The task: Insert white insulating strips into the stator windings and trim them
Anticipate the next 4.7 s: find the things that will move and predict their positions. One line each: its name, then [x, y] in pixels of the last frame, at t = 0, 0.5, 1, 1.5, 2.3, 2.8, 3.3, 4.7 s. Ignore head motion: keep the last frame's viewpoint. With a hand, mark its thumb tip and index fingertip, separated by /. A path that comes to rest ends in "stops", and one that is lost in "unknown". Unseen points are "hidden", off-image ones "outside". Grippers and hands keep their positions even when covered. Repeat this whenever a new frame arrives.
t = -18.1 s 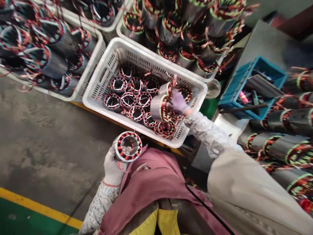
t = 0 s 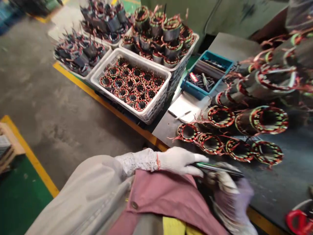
black marker pen: [220, 170] [139, 124] [147, 95] [145, 104] [153, 90] [161, 80] [152, 71] [135, 93]
left hand: [201, 175]/[206, 157] [129, 136]/[136, 136] [115, 85]/[115, 83] [116, 86]/[116, 85] stops
right hand: [207, 163]/[207, 160] [136, 113]/[140, 118] [143, 96]/[145, 98] [142, 104]/[145, 105] [151, 89]/[153, 91] [159, 81]/[161, 82] [148, 72]/[151, 74] [132, 93]/[135, 95]

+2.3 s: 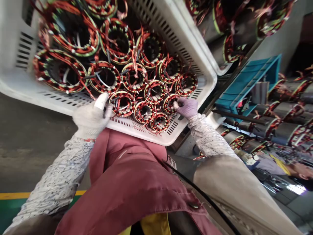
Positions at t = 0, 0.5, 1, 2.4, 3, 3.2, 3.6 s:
black marker pen: [179, 104] [192, 84] [186, 66] [150, 110] [139, 103] [130, 106] [145, 80]
left hand: [110, 106]/[104, 93] [110, 107]/[104, 94] [110, 106]/[106, 95] [112, 106]/[111, 95] [114, 107]/[112, 95] [113, 107]/[113, 95] [115, 107]/[114, 96]
right hand: [177, 101]/[179, 103] [187, 84]/[190, 85] [178, 65]/[180, 67] [144, 109]/[149, 111] [129, 102]/[134, 105] [122, 106]/[128, 106] [137, 77]/[142, 83]

